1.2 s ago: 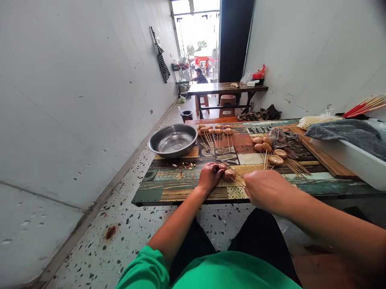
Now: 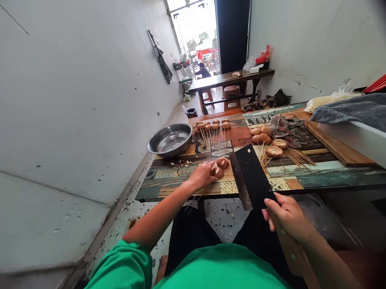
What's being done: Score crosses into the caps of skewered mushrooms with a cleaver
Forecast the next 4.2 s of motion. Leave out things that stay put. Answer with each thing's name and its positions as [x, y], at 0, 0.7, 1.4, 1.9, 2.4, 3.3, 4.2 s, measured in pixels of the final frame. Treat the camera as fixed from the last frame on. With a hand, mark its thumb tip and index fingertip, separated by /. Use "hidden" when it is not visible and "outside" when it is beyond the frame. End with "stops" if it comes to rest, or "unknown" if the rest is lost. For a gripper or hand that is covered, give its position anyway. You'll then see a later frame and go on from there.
cleaver with wooden handle: [256, 189] [242, 190] [239, 184] [224, 187] [221, 188] [241, 188] [239, 186]
left hand: [216, 178]/[216, 162] [211, 173]/[212, 168] [211, 173]/[212, 168] [211, 175]/[213, 174] [208, 175]/[212, 176] [212, 175]/[212, 170] [213, 176]/[213, 171]
right hand: [262, 198]/[266, 210] [248, 198]/[255, 209] [246, 192]/[253, 203] [247, 214]/[242, 206] [245, 213]/[239, 206] [250, 199]/[257, 210] [248, 194]/[257, 201]

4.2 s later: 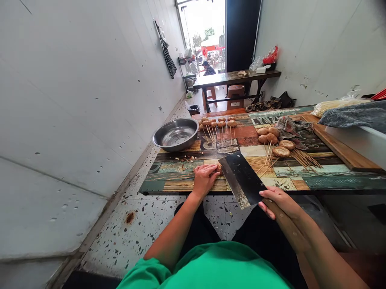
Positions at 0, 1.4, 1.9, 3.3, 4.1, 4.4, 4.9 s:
cleaver with wooden handle: [247, 184] [260, 186] [259, 187] [261, 184] [259, 184] [255, 177] [256, 173]
double skewer with two brown mushrooms: [219, 166] [230, 165] stops
left hand: [219, 173]/[219, 168] [232, 171]/[232, 161] stops
right hand: [257, 192]/[265, 199] [267, 197]/[273, 213] [267, 200]/[272, 216] [271, 196]/[276, 205] [269, 196]/[275, 208] [264, 189]/[270, 199] [262, 184]/[267, 195]

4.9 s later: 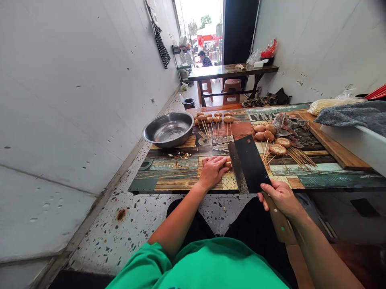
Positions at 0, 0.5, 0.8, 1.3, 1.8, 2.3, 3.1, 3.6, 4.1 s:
cleaver with wooden handle: [253, 172] [235, 179] [235, 181] [234, 181] [231, 176] [255, 177] [257, 182] [255, 180] [254, 177]
left hand: [228, 168]/[229, 160] [225, 169]/[226, 167] [222, 170]/[225, 167] [222, 170]/[225, 167] [222, 169]/[223, 168] [229, 168]/[228, 160] stops
right hand: [259, 184]/[263, 194] [256, 207]/[251, 197] [258, 209]/[251, 196] [258, 212]/[250, 197] [251, 205]/[245, 192] [264, 191]/[269, 205] [268, 195]/[275, 208] [268, 190]/[274, 200] [266, 186]/[272, 199]

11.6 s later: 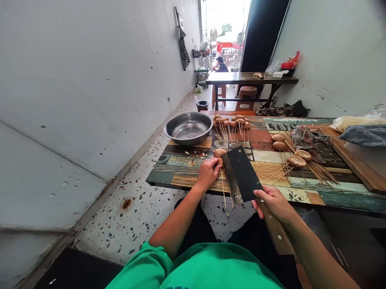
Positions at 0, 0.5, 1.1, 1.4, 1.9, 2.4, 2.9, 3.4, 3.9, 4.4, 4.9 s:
cleaver with wooden handle: [245, 180] [235, 180] [236, 185] [235, 184] [256, 185] [273, 188] [276, 192] [276, 192] [282, 192] [279, 189] [268, 184]
double skewer with two brown mushrooms: [220, 157] [223, 160] [224, 161] [224, 162] [224, 162] [228, 164] [228, 165] [229, 165] [224, 164] [224, 164] [232, 169]
left hand: [220, 166]/[221, 160] [222, 168]/[223, 167] [222, 169]/[223, 169] [223, 168]/[222, 171] [228, 170]/[225, 167] [231, 167]/[227, 166] [227, 162]/[227, 166] [227, 165]/[227, 166] [207, 151]/[206, 153] [216, 157]/[211, 151] [230, 164]/[231, 159]
right hand: [253, 192]/[257, 202] [257, 207]/[253, 206] [261, 213]/[253, 203] [260, 211]/[253, 202] [271, 210]/[267, 207] [291, 213]/[285, 220] [292, 219]/[293, 230] [293, 220]/[291, 228] [299, 221]/[296, 229] [294, 218]/[295, 228] [276, 196]/[281, 208]

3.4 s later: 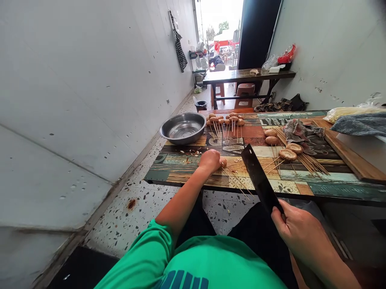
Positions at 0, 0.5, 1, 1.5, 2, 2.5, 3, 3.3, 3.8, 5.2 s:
cleaver with wooden handle: [261, 183] [267, 182] [264, 180] [253, 176] [249, 177] [249, 178] [245, 172] [249, 173] [244, 171] [224, 171]
left hand: [219, 161]/[219, 162] [200, 149]/[199, 150] [209, 154]/[204, 149] [222, 160]/[223, 155] [224, 162]/[223, 157] [224, 162]/[223, 157] [223, 163]/[224, 157] [224, 162]/[224, 157] [224, 162]/[224, 157] [221, 166]/[222, 162]
right hand: [275, 207]/[274, 216] [280, 209]/[280, 216] [276, 205]/[278, 216] [259, 187]/[264, 197] [257, 185]/[262, 193] [256, 186]/[263, 194] [253, 181]/[260, 189] [254, 183]/[261, 192] [251, 181]/[258, 187] [246, 197]/[241, 200]

